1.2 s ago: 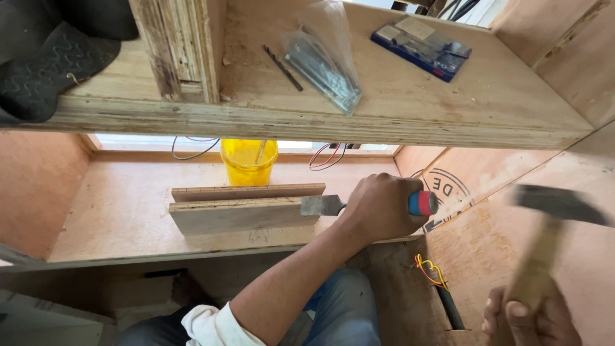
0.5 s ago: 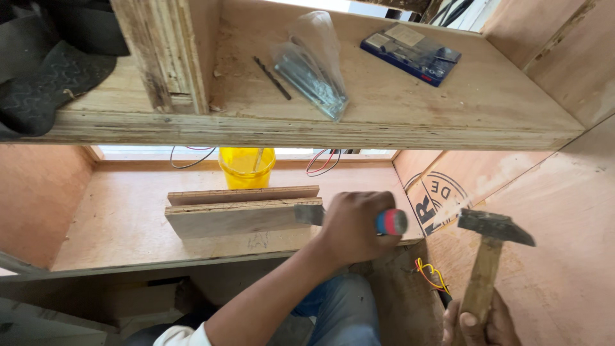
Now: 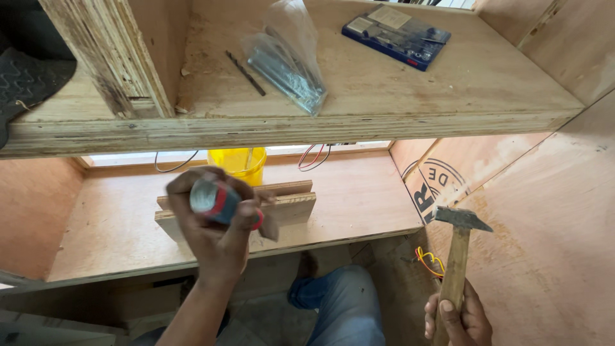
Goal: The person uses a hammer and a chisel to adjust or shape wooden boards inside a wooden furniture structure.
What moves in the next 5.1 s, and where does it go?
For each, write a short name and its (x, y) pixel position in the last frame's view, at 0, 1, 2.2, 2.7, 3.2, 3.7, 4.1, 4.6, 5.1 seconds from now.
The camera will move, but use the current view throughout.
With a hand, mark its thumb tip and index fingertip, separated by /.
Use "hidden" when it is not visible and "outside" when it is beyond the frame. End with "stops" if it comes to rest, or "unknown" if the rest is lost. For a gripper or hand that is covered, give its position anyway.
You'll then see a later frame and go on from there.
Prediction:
chisel with blue and red handle: (241, 213) (235, 202) (246, 198) (248, 202) (228, 212) (353, 257) (364, 214) (356, 208) (354, 206)
hammer with wooden handle: (455, 269) (423, 258) (350, 198) (354, 203) (409, 266) (427, 287) (423, 282) (420, 282) (435, 275)
left hand: (245, 203)/(213, 182) (239, 197)/(205, 182) (262, 188)/(250, 180) (261, 187)/(246, 179) (222, 182)/(200, 182) (380, 274)/(407, 246) (398, 229)/(406, 205) (385, 219)/(393, 197) (387, 218)/(392, 196)
right hand: (446, 302)/(448, 272) (423, 290)/(427, 252) (376, 235)/(324, 165) (381, 244)/(322, 167) (414, 301)/(402, 265) (424, 319)/(425, 286) (421, 312)/(426, 275) (417, 312)/(422, 276) (431, 309)/(433, 271)

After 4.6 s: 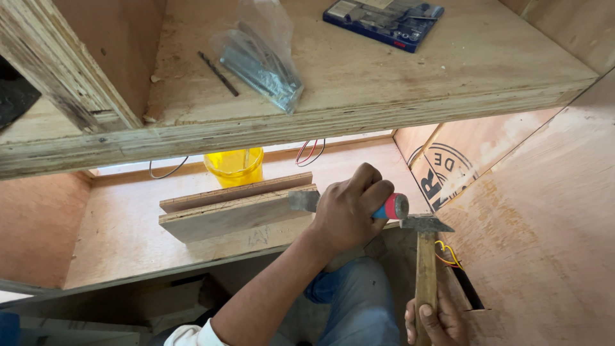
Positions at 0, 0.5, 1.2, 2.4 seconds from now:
chisel with blue and red handle: (351, 204) (349, 203) (339, 200) (202, 216)
hammer with wooden handle: (426, 275) (440, 268) (477, 252) (437, 267)
left hand: (382, 213)/(389, 191) (383, 213)/(386, 190) (377, 201)/(375, 184) (184, 237)/(195, 177)
right hand: (423, 306)/(428, 268) (437, 304)/(438, 264) (467, 285)/(483, 239) (436, 301)/(438, 268)

